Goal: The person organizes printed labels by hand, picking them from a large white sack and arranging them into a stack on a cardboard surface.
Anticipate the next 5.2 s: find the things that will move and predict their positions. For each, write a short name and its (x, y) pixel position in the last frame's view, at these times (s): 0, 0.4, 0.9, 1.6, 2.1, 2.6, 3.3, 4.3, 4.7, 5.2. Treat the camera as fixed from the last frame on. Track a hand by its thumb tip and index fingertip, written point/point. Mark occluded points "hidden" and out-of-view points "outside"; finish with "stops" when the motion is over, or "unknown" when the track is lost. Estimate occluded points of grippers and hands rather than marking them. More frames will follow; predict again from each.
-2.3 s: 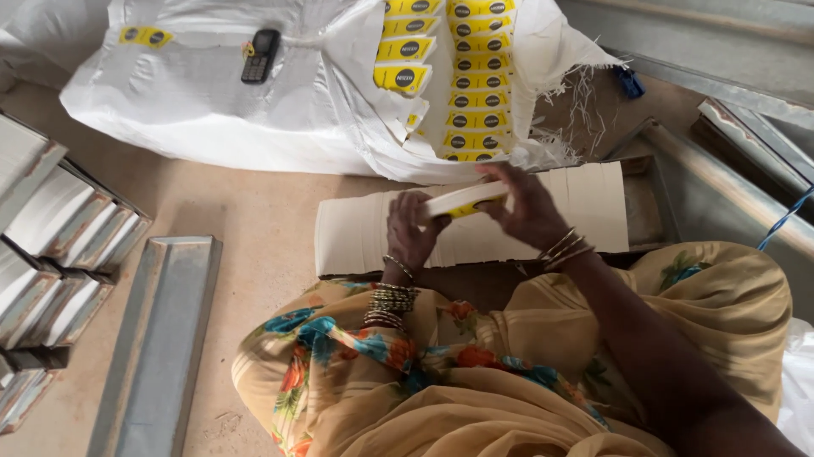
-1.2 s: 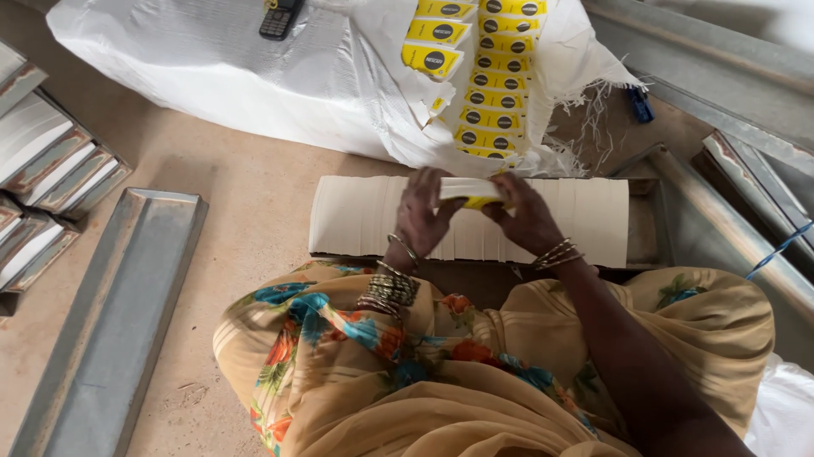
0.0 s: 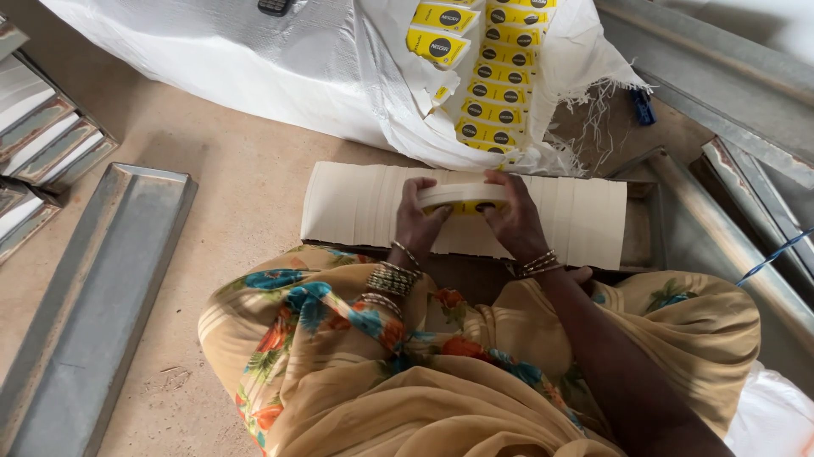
bundle of yellow labels: (463, 197) (461, 196) (467, 189) (461, 202) (478, 190) (480, 203) (636, 219) hidden hidden hidden
left hand: (452, 211)/(436, 188) (440, 203)/(428, 178) (459, 196)/(434, 166) (443, 206)/(431, 190) (449, 214)/(437, 194) (476, 213)/(466, 187) (445, 177)/(439, 162) (472, 13)/outside (459, 32)/(428, 2) (457, 33)/(426, 3)
right hand: (485, 214)/(487, 176) (485, 207)/(489, 174) (485, 211)/(494, 179) (481, 210)/(479, 174) (497, 202)/(504, 168) (494, 220)/(501, 196) (627, 221)/(653, 216) (509, 105)/(509, 104) (470, 155)/(474, 141) (470, 158)/(483, 147)

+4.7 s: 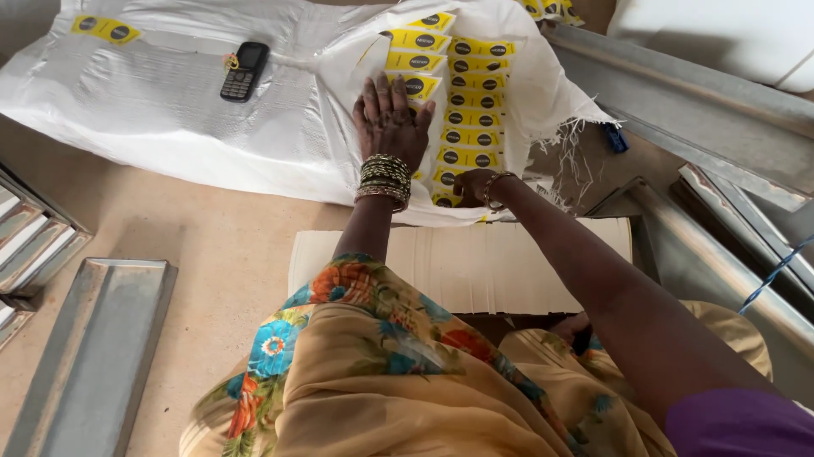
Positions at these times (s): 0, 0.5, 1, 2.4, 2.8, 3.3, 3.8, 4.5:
bundle of yellow labels: (448, 198) (447, 200) (445, 201) (451, 293) (420, 248) (426, 268) (461, 316) (482, 300)
left hand: (430, 106)/(395, 77) (428, 107)/(392, 79) (426, 105)/(389, 74) (423, 277)/(410, 254) (376, 240)/(360, 232) (396, 251)/(380, 240) (456, 294)/(435, 253) (448, 294)/(435, 276)
right hand: (456, 211)/(458, 194) (456, 215)/(468, 199) (440, 187)/(450, 193) (467, 259)/(469, 250) (622, 192)/(636, 203) outside/(794, 143) (458, 300)/(453, 259) (484, 294)/(488, 256)

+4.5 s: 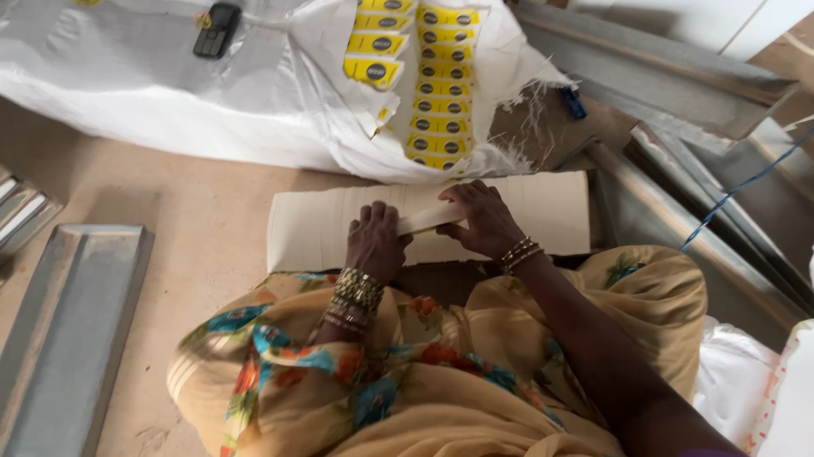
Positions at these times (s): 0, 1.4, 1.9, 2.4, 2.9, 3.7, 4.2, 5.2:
bundle of yellow labels: (430, 218) (414, 207) (420, 215) (416, 211) (422, 217) (579, 146) (612, 195) (618, 216)
left hand: (409, 236)/(396, 219) (412, 218)/(393, 195) (406, 234)/(397, 202) (414, 232)/(404, 210) (405, 233)/(395, 214) (415, 196)/(400, 170) (420, 198)/(409, 178) (417, 199)/(408, 183)
right hand: (442, 234)/(444, 198) (427, 223)/(436, 195) (439, 227)/(429, 189) (418, 225)/(408, 178) (444, 230)/(441, 201) (589, 170)/(606, 155) (609, 200)/(634, 193) (580, 155)/(581, 143)

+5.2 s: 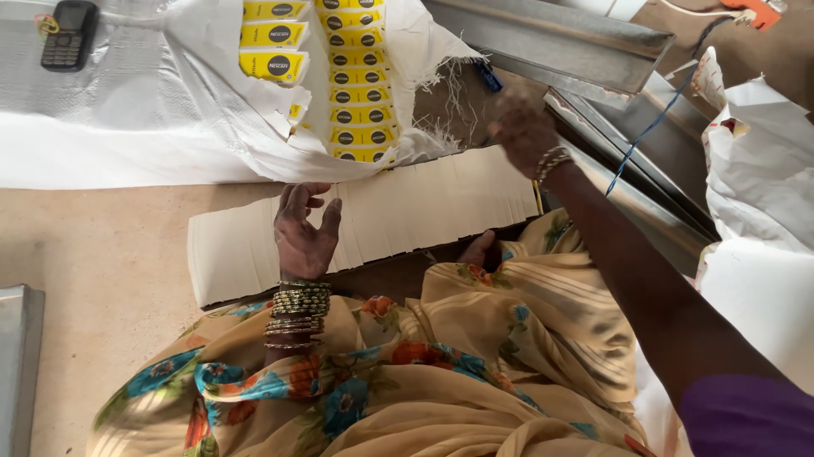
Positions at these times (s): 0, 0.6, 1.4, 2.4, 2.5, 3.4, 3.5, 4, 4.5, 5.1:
left hand: (338, 203)/(326, 187) (329, 203)/(317, 188) (278, 17)/outside (282, 29)/(231, 6) (283, 31)/(234, 6) (279, 29)/(229, 4) (279, 29)/(230, 5) (280, 27)/(233, 3) (276, 28)/(228, 4) (271, 27)/(226, 4)
right hand: (498, 136)/(497, 124) (487, 151)/(500, 132) (457, 100)/(460, 84) (368, 83)/(374, 69) (361, 89)/(365, 69) (364, 54)/(373, 60) (368, 57)/(375, 63) (366, 131)/(378, 129) (383, 135)/(391, 121) (347, 174)/(352, 163)

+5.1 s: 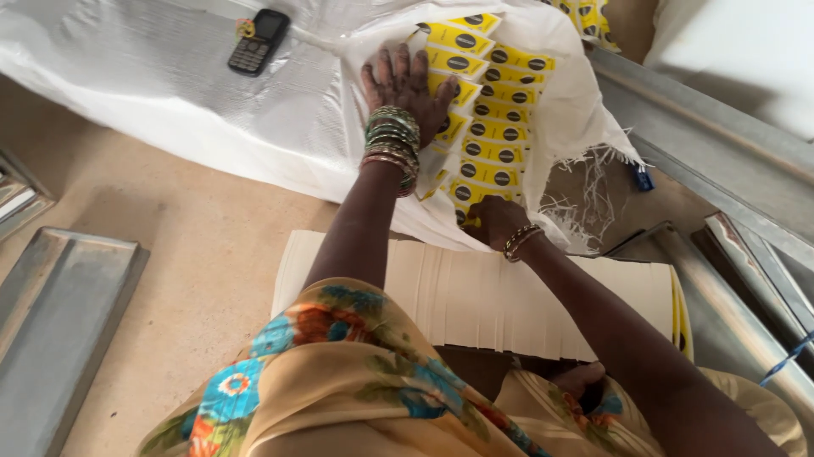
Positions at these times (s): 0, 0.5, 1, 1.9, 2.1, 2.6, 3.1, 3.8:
metal tray filled with stacked labels: (481, 302) (481, 302) (477, 308) (325, 355) (298, 363) (302, 353) (289, 353) (289, 353)
left hand: (452, 82)/(416, 49) (422, 65)/(418, 41) (306, 245)/(257, 234) (162, 341)/(94, 341) (141, 365)/(70, 377) (164, 355)/(89, 358) outside outside
right hand: (464, 229)/(471, 218) (588, 231)/(602, 210) (629, 269)/(674, 289) (499, 293)/(530, 307) (476, 288)/(502, 289) (475, 293)/(494, 290) (473, 349)/(491, 318) (432, 354)/(446, 313)

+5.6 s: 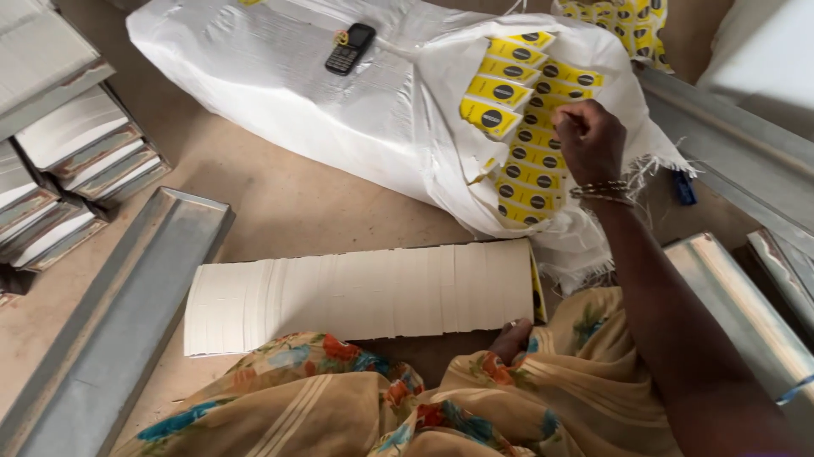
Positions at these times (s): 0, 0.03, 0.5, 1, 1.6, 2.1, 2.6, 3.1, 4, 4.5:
large white sack of labels: (394, 108) (394, 108) (394, 108) (394, 108) (394, 107) (385, 115) (383, 118) (383, 116) (380, 121) (380, 114)
right hand: (560, 113)/(560, 111) (562, 114)/(563, 110) (541, 93)/(538, 92) (559, 90)/(552, 97) (601, 72)/(584, 48) (560, 35)/(563, 38) (542, 32)/(533, 31) (550, 36)/(551, 42) (537, 30)/(544, 33) (517, 37)/(522, 38)

